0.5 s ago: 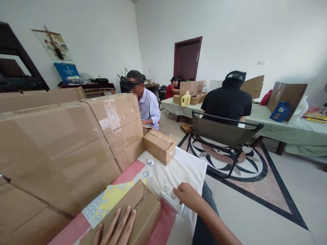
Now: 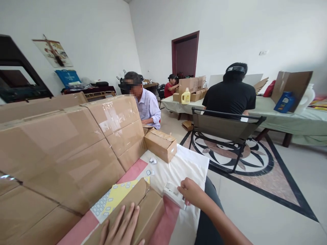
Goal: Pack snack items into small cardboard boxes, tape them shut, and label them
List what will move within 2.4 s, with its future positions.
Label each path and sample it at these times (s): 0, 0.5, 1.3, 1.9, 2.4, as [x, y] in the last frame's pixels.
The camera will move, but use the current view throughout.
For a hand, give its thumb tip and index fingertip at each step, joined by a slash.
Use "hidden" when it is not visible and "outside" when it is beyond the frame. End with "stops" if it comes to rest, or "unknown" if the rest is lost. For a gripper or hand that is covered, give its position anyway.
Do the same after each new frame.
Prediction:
long brown cardboard box: hidden hidden [126, 227] [127, 220] [126, 222]
right hand: [178, 188]/[184, 192] [182, 189]/[189, 191] [178, 188]/[181, 193] [183, 192]/[188, 196] [182, 194]/[189, 197]

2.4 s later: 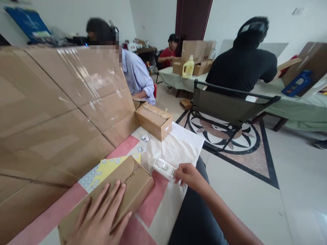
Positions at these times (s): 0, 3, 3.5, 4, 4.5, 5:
long brown cardboard box: [110, 201] [126, 238] [121, 210] [120, 211] [116, 209] [117, 211]
strip of clear tape: hidden outside outside [110, 195] [103, 190] hidden
left hand: [125, 211]/[126, 185] outside outside/[87, 208] [118, 196]/[109, 173] [112, 188]/[106, 177] [117, 199]/[105, 177]
right hand: [173, 172]/[181, 176] [170, 208]/[171, 211] [133, 189]/[126, 177] stops

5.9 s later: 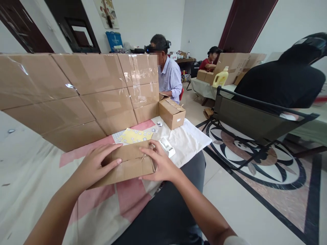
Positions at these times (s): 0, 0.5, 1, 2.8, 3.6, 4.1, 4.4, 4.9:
long brown cardboard box: [123, 163] [85, 192] [89, 190] hidden [87, 189] stops
yellow label sheet: [135, 135] [135, 135] [135, 137] [139, 142] [141, 152] [141, 157] [144, 159] [145, 161]
left hand: [119, 159]/[121, 146] [78, 182]/[80, 163] [75, 180]/[80, 167] unknown
right hand: [140, 181]/[139, 148] [111, 196]/[107, 164] [144, 133]/[137, 133] [136, 143]/[134, 139] [139, 149]/[136, 148] [144, 160]/[143, 160] [145, 161]/[144, 161] [147, 164]/[144, 162]

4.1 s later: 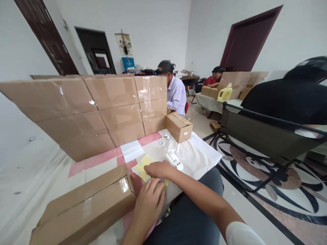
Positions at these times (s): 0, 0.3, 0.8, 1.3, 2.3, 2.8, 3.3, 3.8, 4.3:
long brown cardboard box: [84, 210] [84, 210] [84, 210] [84, 210] [84, 210] [84, 210] [84, 210] [103, 198] [97, 199]
yellow label sheet: [148, 171] [152, 173] [153, 176] [153, 176] [153, 176] [155, 177] [161, 173] [163, 176] [163, 176]
small white label sticker: hidden hidden hidden hidden hidden [149, 162] [139, 174] [131, 182] [130, 185]
left hand: [160, 190]/[165, 184] [161, 193]/[162, 186] [161, 191]/[159, 187] [161, 191]/[158, 187] [160, 191]/[158, 188] [160, 192]/[159, 188] [160, 192]/[158, 189] [86, 194]/[82, 185] [86, 191]/[85, 187]
right hand: [150, 175]/[149, 175] [151, 176]/[150, 175] [153, 179]/[150, 176] [153, 176]/[147, 178] [152, 169]/[149, 170] [151, 165]/[147, 164] [141, 175]/[140, 176] [135, 177]/[131, 180] [133, 181]/[133, 182]

